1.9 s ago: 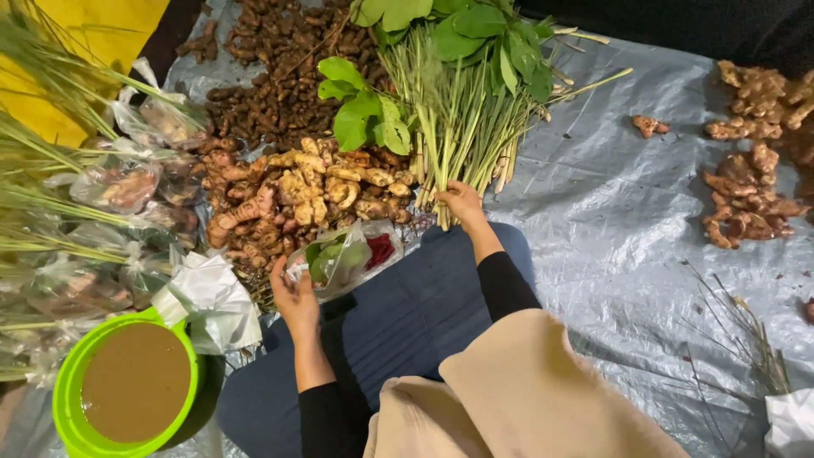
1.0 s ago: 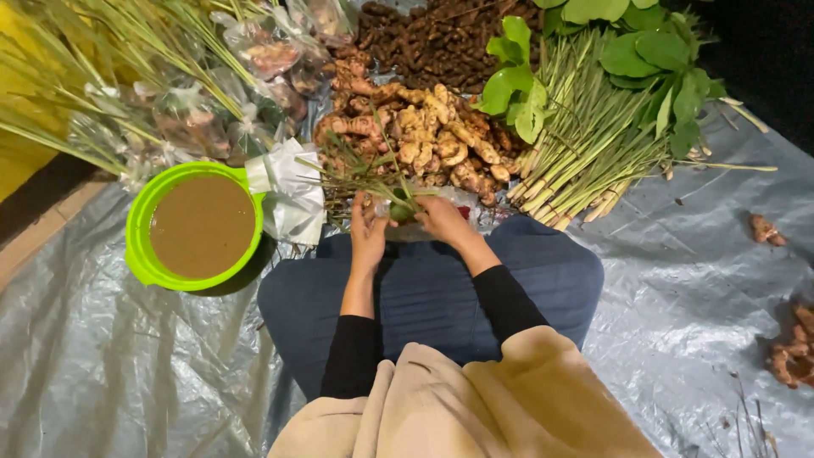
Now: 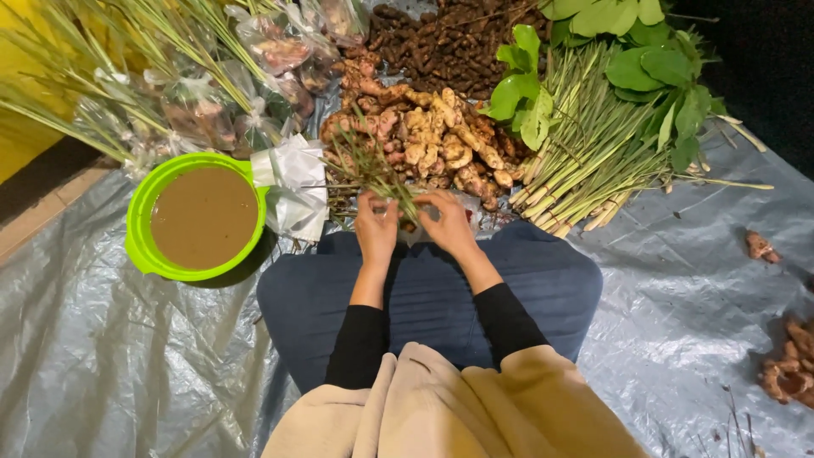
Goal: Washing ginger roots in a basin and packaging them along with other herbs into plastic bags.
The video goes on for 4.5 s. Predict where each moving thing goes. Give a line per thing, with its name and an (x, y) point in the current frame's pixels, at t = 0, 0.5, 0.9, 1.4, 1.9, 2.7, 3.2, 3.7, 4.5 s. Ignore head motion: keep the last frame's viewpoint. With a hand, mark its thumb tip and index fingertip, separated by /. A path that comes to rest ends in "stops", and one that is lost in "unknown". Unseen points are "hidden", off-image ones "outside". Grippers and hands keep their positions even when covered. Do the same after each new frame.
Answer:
clear plastic bag of herbs and leaves: (410, 224) (410, 220) (411, 220) (415, 216) (406, 223) (407, 223) (409, 218) (404, 208) (398, 213)
small bunch of lemongrass stalks: (379, 178) (397, 140) (392, 143) (389, 149) (382, 156) (386, 151) (389, 148) (390, 141) (386, 139)
left hand: (393, 204)/(375, 191) (404, 214)/(392, 181) (405, 212)/(412, 206) (398, 205)/(407, 210) (408, 219)/(409, 205) (407, 222)/(396, 212) (399, 216)/(389, 226) (400, 228)/(392, 239) (383, 192)/(386, 197)
right hand: (419, 216)/(413, 202) (413, 203)/(412, 197) (418, 217)/(410, 191) (430, 212)/(432, 206) (403, 205)/(406, 203) (411, 210)/(402, 205) (423, 197)/(420, 187) (423, 178)/(419, 177) (414, 209)/(412, 189)

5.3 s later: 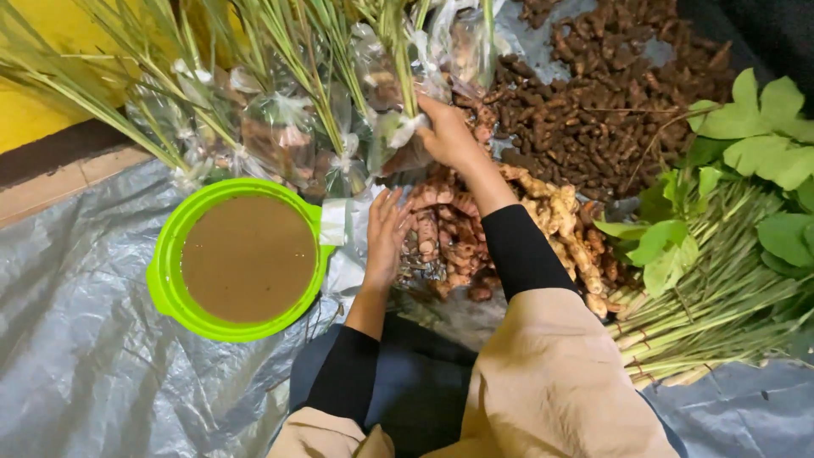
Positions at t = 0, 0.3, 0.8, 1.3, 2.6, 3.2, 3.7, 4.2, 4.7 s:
clear plastic bag of herbs and leaves: (398, 144) (387, 172) (400, 176) stops
small bunch of lemongrass stalks: (401, 64) (350, 94) (354, 107) stops
knobby ginger root piece: (478, 117) (478, 117) (478, 117) (478, 117) (453, 136) (452, 142) (452, 142) (451, 141) (444, 138)
left hand: (392, 207)/(385, 190) (393, 214)/(385, 196) (404, 221)/(395, 200) (418, 227)/(416, 204) (417, 230)/(415, 209) (421, 231)/(420, 211) (405, 223)/(414, 217) (405, 222)/(412, 219) (409, 217)/(414, 213)
right hand: (414, 132)/(406, 106) (399, 161)/(388, 140) (483, 123)/(485, 116) (472, 126)/(477, 119) (451, 147)/(467, 121) (505, 160)/(513, 140) (434, 243)/(434, 221) (459, 148)/(463, 128) (441, 158)/(453, 129)

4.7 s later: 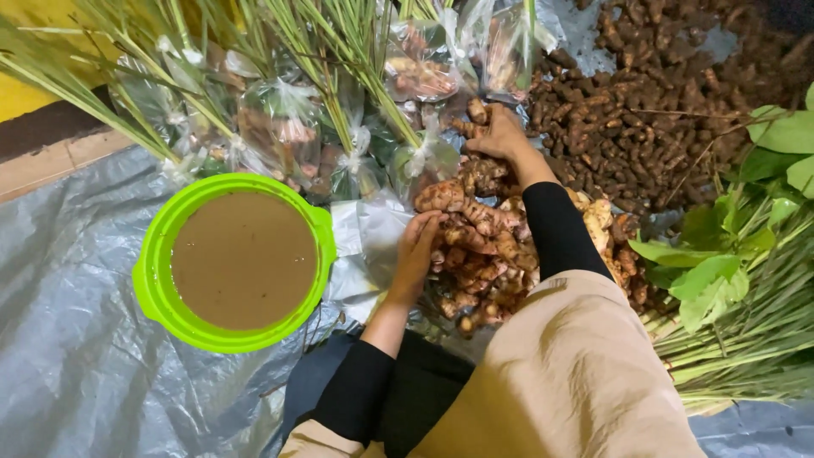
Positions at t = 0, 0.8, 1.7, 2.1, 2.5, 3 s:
knobby ginger root piece: (474, 122) (500, 94) hidden hidden hidden hidden
tied plastic bag of roots and lemongrass: (506, 60) (506, 60) (505, 60) (504, 64) (503, 99) (475, 124)
left hand: (434, 215)/(439, 210) (441, 222)/(445, 213) (444, 224)/(447, 213) (443, 220)/(446, 208) (449, 221)/(450, 208) (458, 215)/(455, 204)
right hand: (470, 144)/(485, 111) (498, 115)/(514, 82) (506, 67)/(513, 54) (523, 70)/(536, 64) (539, 87)/(532, 85) (467, 118)/(492, 99)

